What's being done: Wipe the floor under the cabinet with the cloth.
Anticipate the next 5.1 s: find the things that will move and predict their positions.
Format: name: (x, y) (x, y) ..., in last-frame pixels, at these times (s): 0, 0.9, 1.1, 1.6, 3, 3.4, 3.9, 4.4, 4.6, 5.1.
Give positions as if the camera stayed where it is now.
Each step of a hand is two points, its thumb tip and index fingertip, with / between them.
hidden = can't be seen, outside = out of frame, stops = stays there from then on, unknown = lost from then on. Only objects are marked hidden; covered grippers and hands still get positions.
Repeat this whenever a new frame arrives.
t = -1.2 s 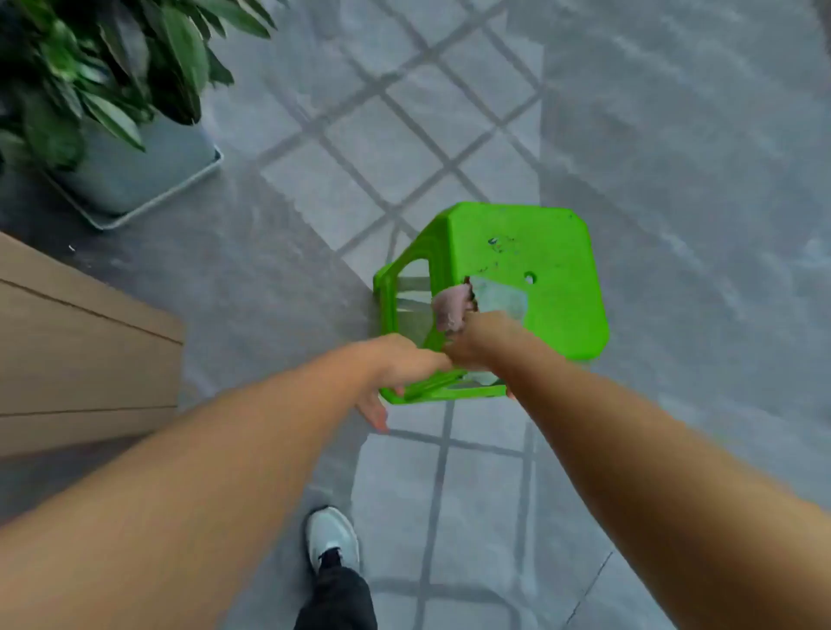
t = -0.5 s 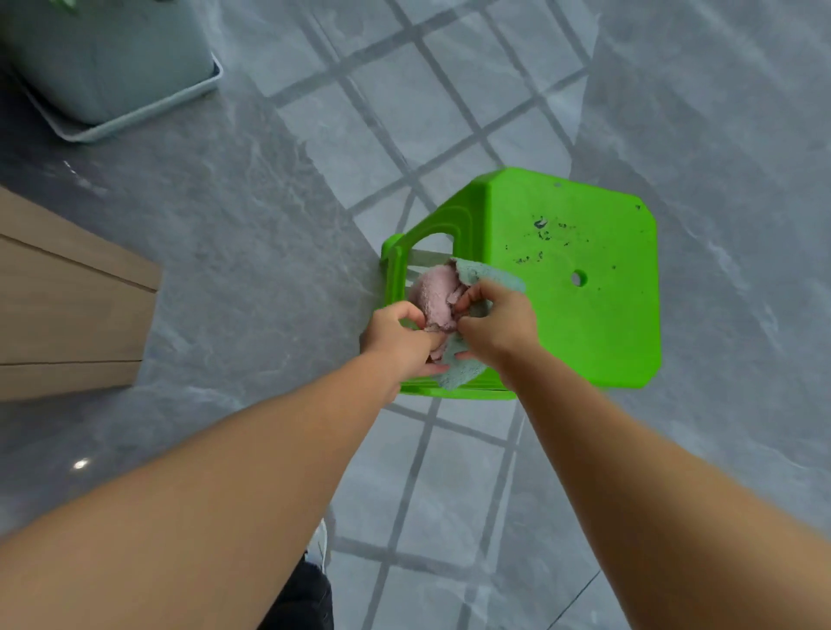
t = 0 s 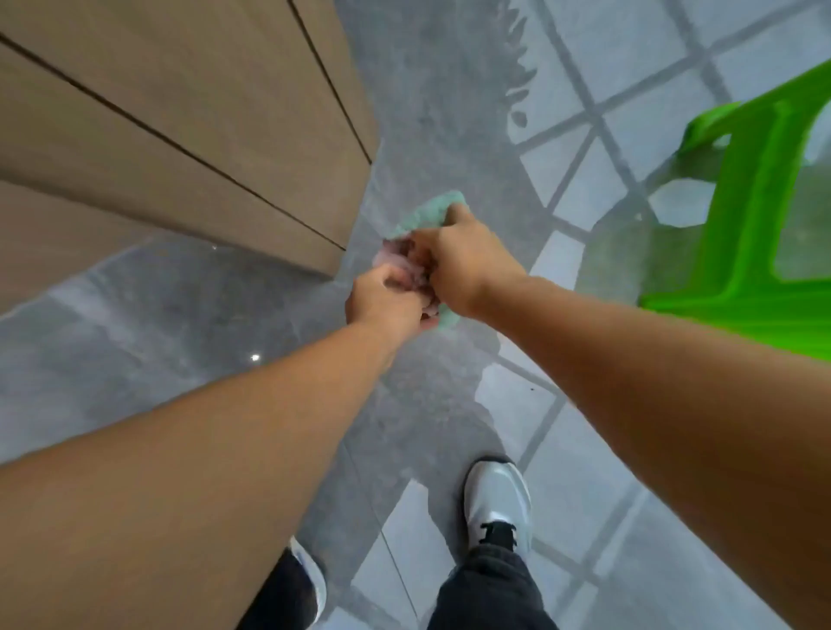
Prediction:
pink and green cloth: (418, 249) (387, 209) (366, 268) (369, 254) (131, 286) (276, 315) (249, 304) (145, 279) (203, 302) (144, 287)
left hand: (427, 299)/(416, 284) (397, 350)/(362, 310) (395, 349)/(362, 314) (396, 345)/(359, 306) (304, 361)/(261, 345) (303, 360)/(264, 346) (307, 359)/(266, 346) (304, 358)/(263, 343) (306, 357)/(269, 340) (306, 357)/(270, 339)
right hand: (421, 275)/(410, 257) (364, 248)/(373, 201) (375, 292)/(357, 259) (373, 294)/(359, 248) (132, 301)/(117, 283) (285, 348)/(265, 310) (269, 328)/(241, 298) (150, 294)/(133, 265) (227, 328)/(197, 297) (152, 297)/(130, 278)

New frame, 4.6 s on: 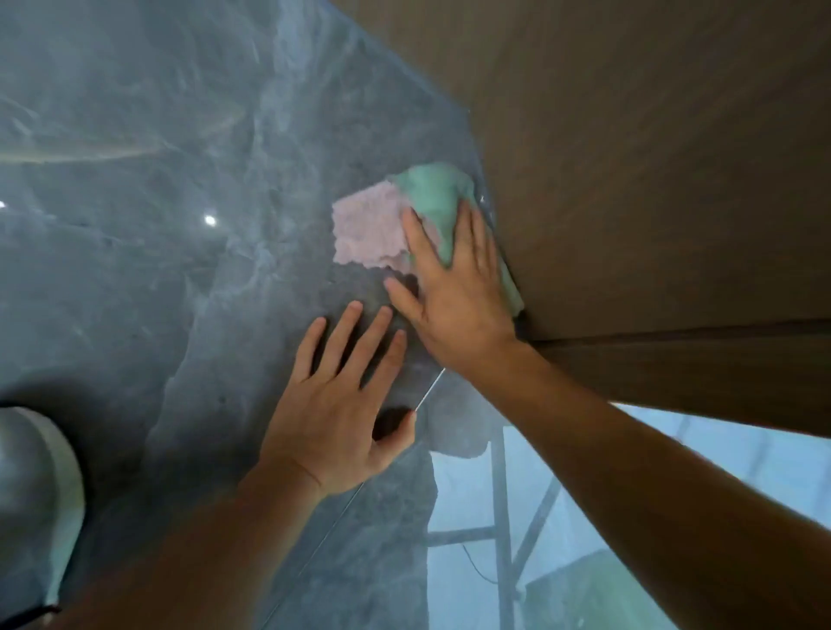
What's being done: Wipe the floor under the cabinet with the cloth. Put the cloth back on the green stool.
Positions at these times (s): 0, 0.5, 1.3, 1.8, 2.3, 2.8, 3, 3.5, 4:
pink and green cloth: (415, 223) (381, 121) (406, 224) (757, 397) (457, 419) (642, 432) (535, 520) outside hidden
left hand: (405, 412)/(391, 337) (403, 411)/(395, 337) (403, 406)/(390, 334) (404, 408)/(389, 333) (397, 415)/(385, 338) (466, 418)/(426, 363) (524, 517)/(521, 499) outside unknown
right hand: (392, 276)/(415, 209) (376, 140)/(381, 94) (391, 242)/(400, 200) (699, 399)/(747, 388) (500, 516)/(486, 468) (556, 468)/(566, 440) outside/(447, 610) outside unknown

